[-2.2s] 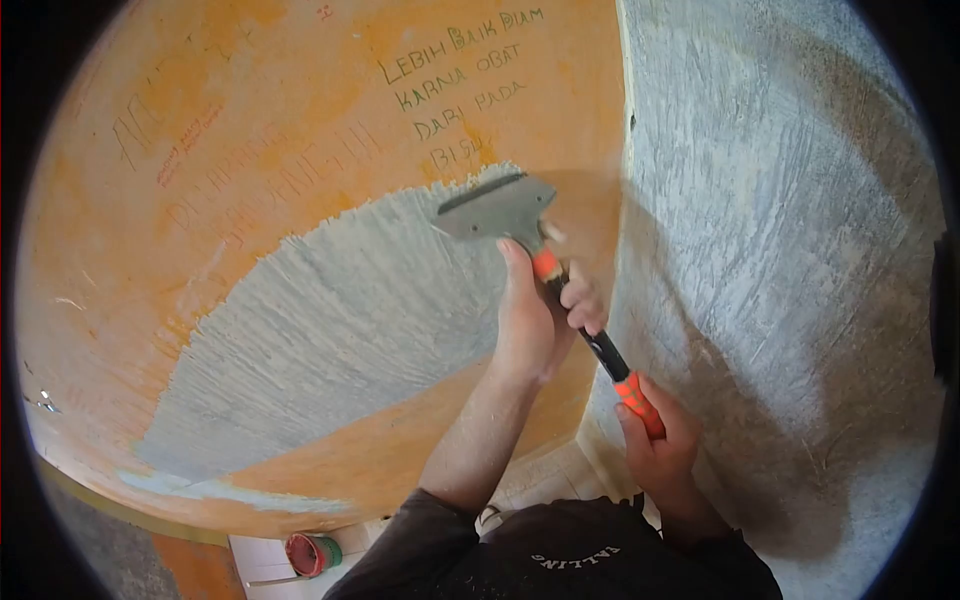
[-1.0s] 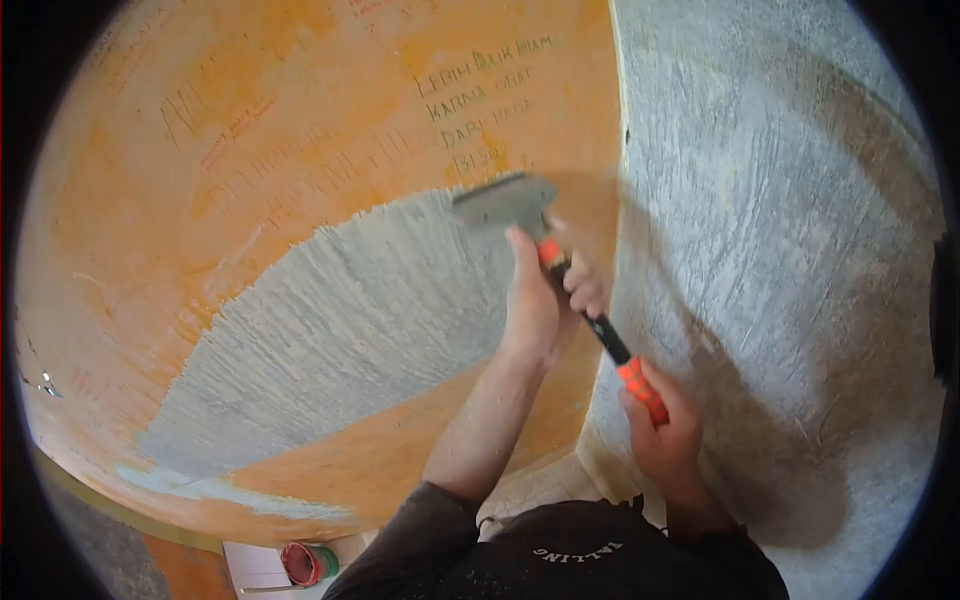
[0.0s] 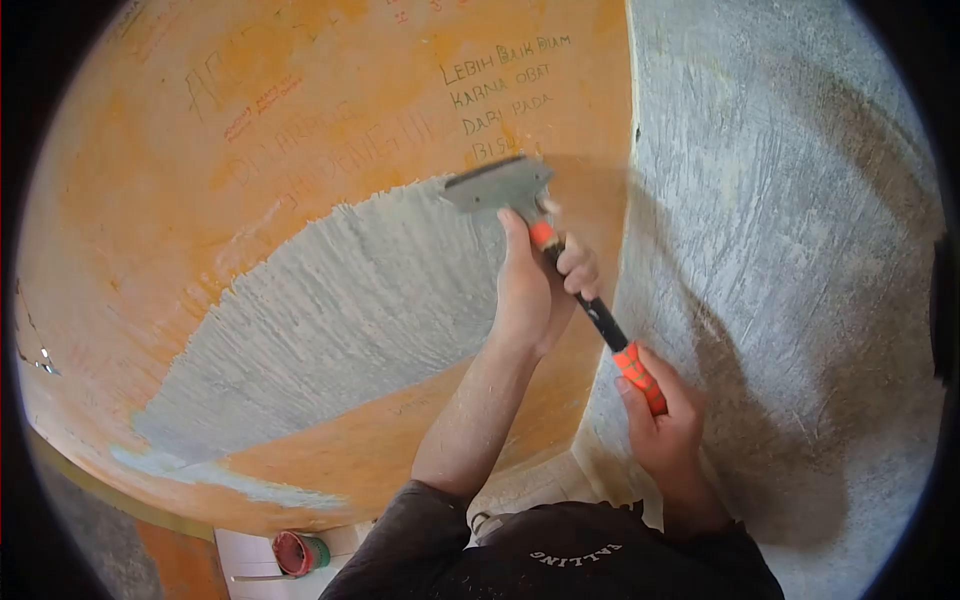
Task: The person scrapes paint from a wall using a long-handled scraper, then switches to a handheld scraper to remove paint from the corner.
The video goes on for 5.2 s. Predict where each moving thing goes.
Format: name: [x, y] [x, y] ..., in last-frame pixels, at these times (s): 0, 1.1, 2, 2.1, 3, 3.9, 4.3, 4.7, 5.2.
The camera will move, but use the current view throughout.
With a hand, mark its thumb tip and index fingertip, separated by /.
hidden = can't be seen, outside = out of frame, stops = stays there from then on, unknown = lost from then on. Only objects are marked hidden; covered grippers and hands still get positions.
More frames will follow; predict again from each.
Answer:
long scraper with orange and black handle: [567, 273] [566, 298] [576, 272] [576, 294] [585, 276] [582, 244] [579, 228] [586, 237] [586, 282]
left hand: [500, 211]/[564, 210] [505, 235]/[563, 245] [509, 215]/[577, 240] [509, 220]/[573, 250] [517, 213]/[582, 239] [510, 178]/[571, 240] [506, 166]/[568, 231] [511, 169]/[581, 214] [517, 205]/[582, 238]
right hand: [625, 386]/[640, 351] [624, 397]/[640, 365] [631, 392]/[646, 358] [632, 387]/[648, 355] [644, 380]/[658, 351] [642, 355]/[656, 324] [638, 353]/[650, 322] [651, 355]/[664, 321] [643, 382]/[651, 354]

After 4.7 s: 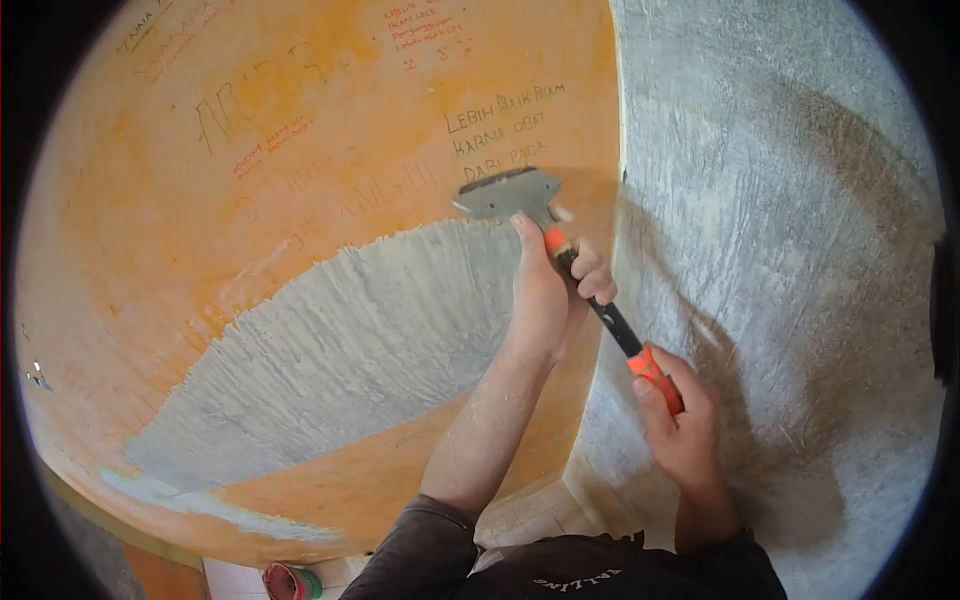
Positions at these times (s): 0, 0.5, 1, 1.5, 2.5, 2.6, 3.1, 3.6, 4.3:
long scraper with orange and black handle: [579, 279] [579, 320] [584, 279] [585, 286] [581, 294] [592, 269] [585, 304] [597, 263] [591, 237]
left hand: [509, 215]/[575, 258] [514, 249]/[575, 279] [522, 216]/[586, 266] [518, 223]/[577, 263] [515, 228]/[578, 267] [503, 201]/[581, 224] [521, 231]/[584, 242] [519, 194]/[581, 201] [513, 166]/[576, 223]
right hand: [642, 383]/[653, 352] [634, 409]/[641, 383] [641, 384]/[648, 359] [638, 387]/[647, 362] [642, 388]/[650, 357] [658, 374]/[663, 341] [646, 380]/[652, 350] [665, 361]/[667, 335] [660, 342]/[665, 311]

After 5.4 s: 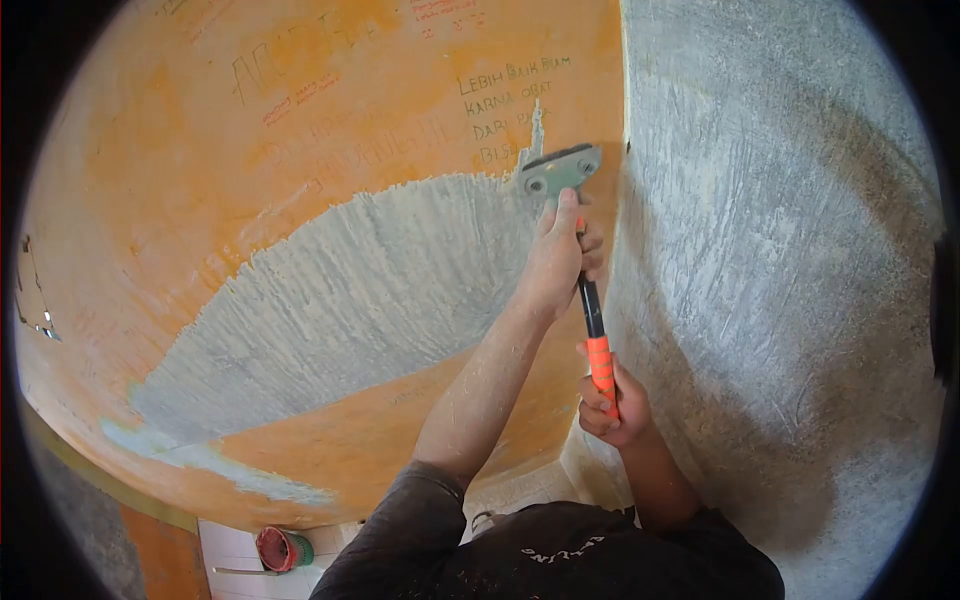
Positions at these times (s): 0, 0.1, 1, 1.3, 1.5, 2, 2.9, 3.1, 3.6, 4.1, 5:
long scraper with orange and black handle: [583, 273] [583, 268] [595, 266] [595, 254] [589, 274] [593, 251] [588, 272] [598, 236] [596, 257] [590, 249] [600, 209]
left hand: [568, 191]/[588, 207] [567, 186]/[585, 204] [569, 179]/[592, 196] [570, 163]/[593, 186] [566, 183]/[587, 200] [568, 157]/[592, 179] [568, 180]/[593, 201] [570, 140]/[596, 163] [572, 167]/[596, 186] [568, 144]/[593, 162] [582, 104]/[597, 132]
right hand: [618, 356]/[579, 344] [615, 349]/[575, 339] [640, 351]/[593, 353] [636, 341]/[589, 343] [631, 350]/[586, 352] [633, 338]/[587, 339] [631, 349]/[584, 355] [640, 319]/[591, 326] [634, 345]/[589, 347] [632, 327]/[583, 332] [641, 297]/[589, 297]

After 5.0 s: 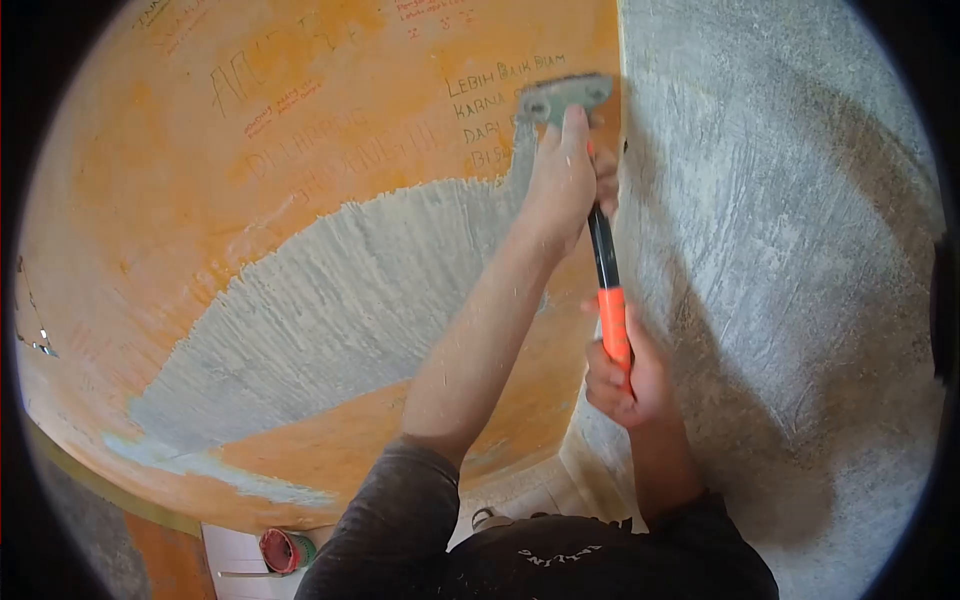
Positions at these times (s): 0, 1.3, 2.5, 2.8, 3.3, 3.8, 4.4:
long scraper with orange and black handle: [597, 214] [600, 228] [572, 287] [567, 289] [566, 302] [567, 289] [575, 282]
left hand: [578, 105]/[593, 133] [577, 123]/[597, 142] [549, 193]/[562, 226] [542, 197]/[551, 233] [548, 204]/[555, 236] [547, 198]/[556, 232] [558, 186]/[574, 211]
right hand: [639, 305]/[586, 305] [643, 318]/[589, 322] [611, 358]/[563, 366] [606, 362]/[558, 366] [605, 371]/[559, 378] [603, 362]/[558, 372] [615, 357]/[567, 366]

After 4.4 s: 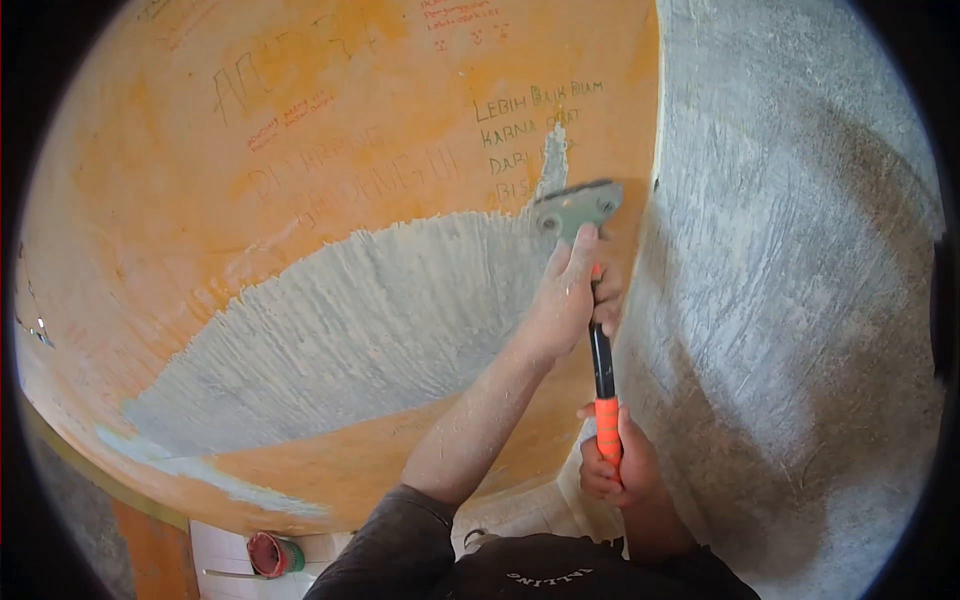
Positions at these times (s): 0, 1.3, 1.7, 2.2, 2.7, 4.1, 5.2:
long scraper with orange and black handle: [597, 330] [605, 296] [606, 294] [612, 284] [611, 302] [433, 474] [342, 477]
left hand: [588, 227]/[601, 254] [594, 189]/[611, 214] [592, 181]/[608, 209] [595, 160]/[605, 198] [592, 176]/[612, 207] [398, 441]/[424, 441] [303, 453]/[328, 466]
right hand: [630, 408]/[580, 413] [639, 388]/[585, 394] [642, 382]/[587, 386] [649, 379]/[592, 382] [649, 379]/[591, 386] [477, 518]/[471, 511] [382, 514]/[386, 499]

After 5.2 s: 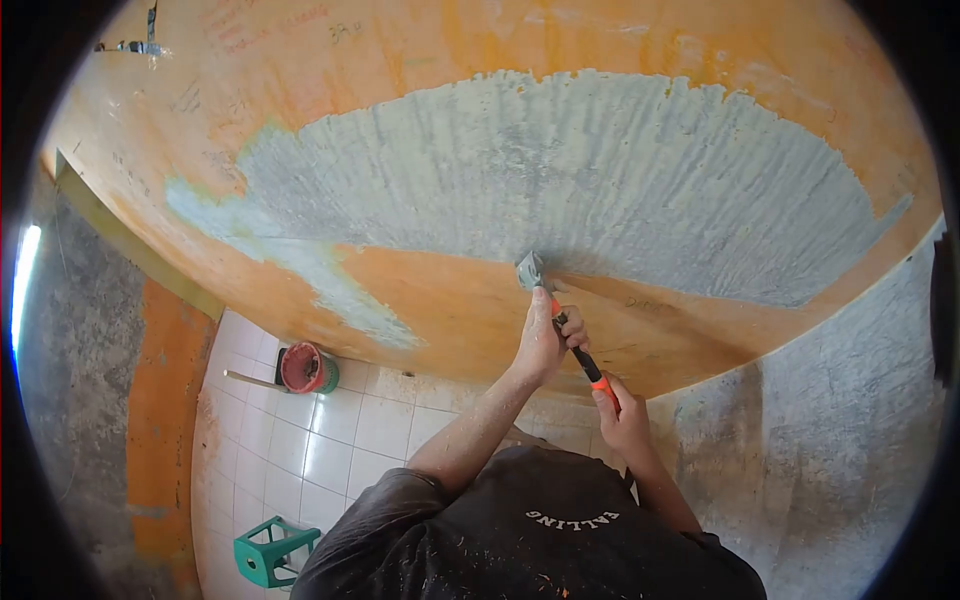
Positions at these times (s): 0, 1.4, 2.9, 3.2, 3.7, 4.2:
long scraper with orange and black handle: [569, 333] [367, 297] [387, 306] [387, 307] [382, 304] [368, 298]
left hand: [535, 286]/[559, 313] [337, 256]/[359, 289] [364, 261]/[391, 268] [363, 261]/[386, 269] [357, 261]/[371, 276] [344, 256]/[364, 274]
right hand: [596, 392]/[600, 376] [394, 352]/[408, 345] [410, 367]/[428, 361] [413, 371]/[426, 367] [406, 366]/[421, 362] [392, 357]/[410, 352]

